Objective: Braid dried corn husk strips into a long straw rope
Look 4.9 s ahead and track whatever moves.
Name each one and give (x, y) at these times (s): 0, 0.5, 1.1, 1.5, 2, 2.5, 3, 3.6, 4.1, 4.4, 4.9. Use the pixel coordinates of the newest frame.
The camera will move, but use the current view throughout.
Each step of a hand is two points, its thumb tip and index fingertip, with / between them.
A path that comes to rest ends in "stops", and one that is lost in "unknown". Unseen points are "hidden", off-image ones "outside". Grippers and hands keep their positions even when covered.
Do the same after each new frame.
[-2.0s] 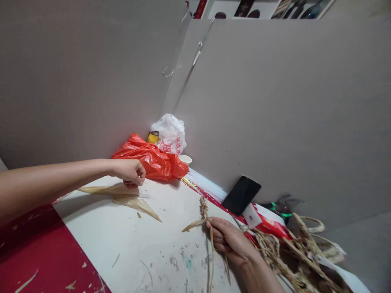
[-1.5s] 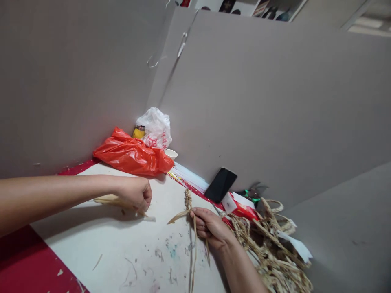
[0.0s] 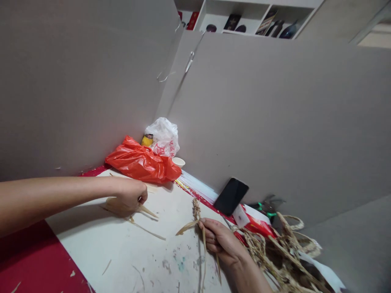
pale corn husk strip: (145, 211) (148, 187) (183, 232) (185, 237) (183, 240) (206, 206) (145, 182) (160, 193) stops
left hand: (134, 207)/(137, 210) (150, 189)/(149, 186) (203, 215)/(196, 208) (201, 214)/(198, 212) (199, 218)/(194, 214) (215, 192)/(208, 189) (166, 173)/(163, 172) (203, 209)/(199, 211) (196, 207)/(193, 206) (202, 220)/(198, 216) (193, 213)/(195, 210)
right hand: (200, 219)/(203, 229) (201, 218)/(203, 227) (205, 212)/(205, 222) (204, 210)/(204, 221) (200, 212)/(206, 222) (200, 213)/(207, 224) (199, 215)/(207, 225) (200, 213)/(204, 223) (203, 218)/(203, 225) stops

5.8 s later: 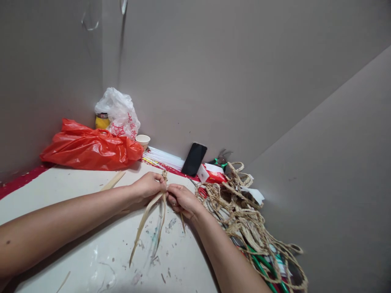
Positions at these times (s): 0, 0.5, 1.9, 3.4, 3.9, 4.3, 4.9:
right hand: (165, 186)/(169, 195) (167, 185)/(171, 196) (165, 188)/(169, 196) (181, 181)/(182, 184) (168, 187)/(170, 196) (168, 188)/(173, 199) (171, 185)/(169, 196)

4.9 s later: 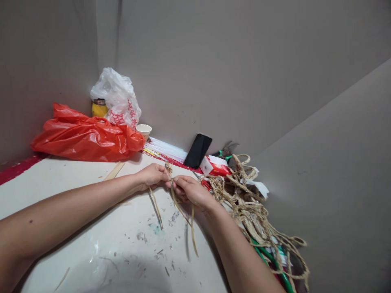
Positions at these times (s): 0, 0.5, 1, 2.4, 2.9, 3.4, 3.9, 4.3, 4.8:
left hand: (173, 178)/(169, 178) (172, 179)/(169, 180) (171, 179)/(169, 178) (171, 178)/(173, 182) (167, 183)/(172, 188) (172, 184)/(173, 184) (172, 182)/(172, 187) (168, 179)/(168, 186) (170, 181)/(167, 186)
right hand: (174, 178)/(173, 189) (172, 182)/(172, 187) (158, 190)/(161, 189) (170, 177)/(171, 184) (169, 180)/(172, 185) (170, 181)/(178, 186) (171, 180)/(177, 185) (171, 179)/(175, 185) (168, 184)/(171, 191)

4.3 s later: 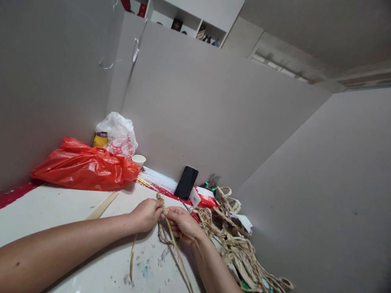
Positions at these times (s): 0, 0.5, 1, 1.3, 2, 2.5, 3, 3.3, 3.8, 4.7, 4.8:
left hand: (161, 211)/(161, 218) (162, 213)/(159, 218) (161, 216)/(158, 219) (163, 214)/(159, 217) (168, 210)/(162, 211) (163, 213)/(159, 217) (160, 219)/(161, 226) (166, 231)/(168, 227) (163, 215)/(163, 221) (167, 213)/(162, 221) (167, 213)/(162, 221)
right hand: (163, 211)/(167, 218) (160, 216)/(163, 224) (168, 216)/(165, 225) (163, 218)/(161, 228) (170, 202)/(170, 209) (162, 210)/(167, 221) (161, 211)/(169, 222) (160, 216)/(169, 222) (164, 216)/(165, 221) (163, 215)/(163, 224) (162, 215)/(162, 224)

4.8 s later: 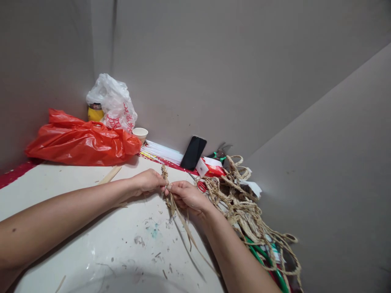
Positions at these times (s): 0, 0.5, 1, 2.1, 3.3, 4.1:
left hand: (171, 183)/(166, 192) (169, 188)/(167, 191) (168, 188)/(168, 191) (170, 185)/(163, 185) (161, 198)/(164, 197) (103, 179)/(96, 175)
right hand: (166, 186)/(167, 194) (169, 189)/(169, 197) (174, 189)/(174, 198) (166, 179)/(169, 192) (165, 188)/(176, 193) (165, 186)/(171, 192)

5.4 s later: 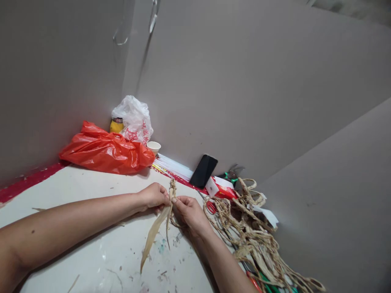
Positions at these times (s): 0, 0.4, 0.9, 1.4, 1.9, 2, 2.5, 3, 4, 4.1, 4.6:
broad tapered corn husk strip: (154, 232) (156, 232) (161, 210) (166, 234) (163, 233) (163, 231) (143, 225) (151, 228) (182, 250) (183, 253) (177, 252)
thin corn husk sliver: hidden hidden (153, 214) (94, 150) (90, 176) stops
left hand: (171, 203)/(168, 202) (172, 201)/(170, 201) (174, 183)/(170, 185) (125, 136)/(124, 137) (176, 194)/(171, 203) (175, 194)/(173, 199) (170, 188)/(168, 189) (172, 199)/(170, 203) (181, 200)/(177, 204) (181, 199)/(175, 205) (177, 201)/(174, 204)
right hand: (171, 198)/(176, 208) (172, 197)/(179, 207) (179, 194)/(187, 205) (177, 195)/(184, 206) (175, 195)/(180, 205) (175, 195)/(180, 205) (179, 198)/(180, 204) (176, 197)/(179, 204) (179, 199)/(183, 206) (178, 199)/(182, 206) (174, 201)/(176, 209)

